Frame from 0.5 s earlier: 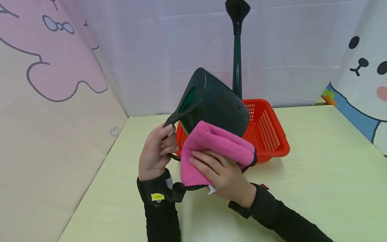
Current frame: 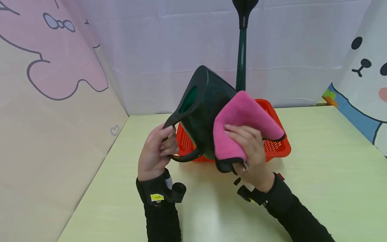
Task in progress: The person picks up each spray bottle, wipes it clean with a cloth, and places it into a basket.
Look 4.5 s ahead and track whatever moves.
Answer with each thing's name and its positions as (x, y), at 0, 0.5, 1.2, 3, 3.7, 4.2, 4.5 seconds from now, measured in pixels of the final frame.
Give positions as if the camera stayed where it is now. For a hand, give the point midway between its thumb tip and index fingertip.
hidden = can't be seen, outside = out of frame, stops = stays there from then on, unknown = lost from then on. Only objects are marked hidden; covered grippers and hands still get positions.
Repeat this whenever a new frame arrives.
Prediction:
dark green watering can: (209, 111) (210, 114) (201, 99) (226, 123) (236, 110) (246, 129) hidden
pink cloth with black trim: (244, 124) (264, 109) (216, 145) (269, 106) (245, 125) (286, 101) hidden
left hand: (170, 133) (161, 134) (159, 131) (187, 137) (206, 133) (214, 139) unknown
right hand: (227, 142) (255, 120) (199, 162) (261, 114) (224, 146) (278, 109) unknown

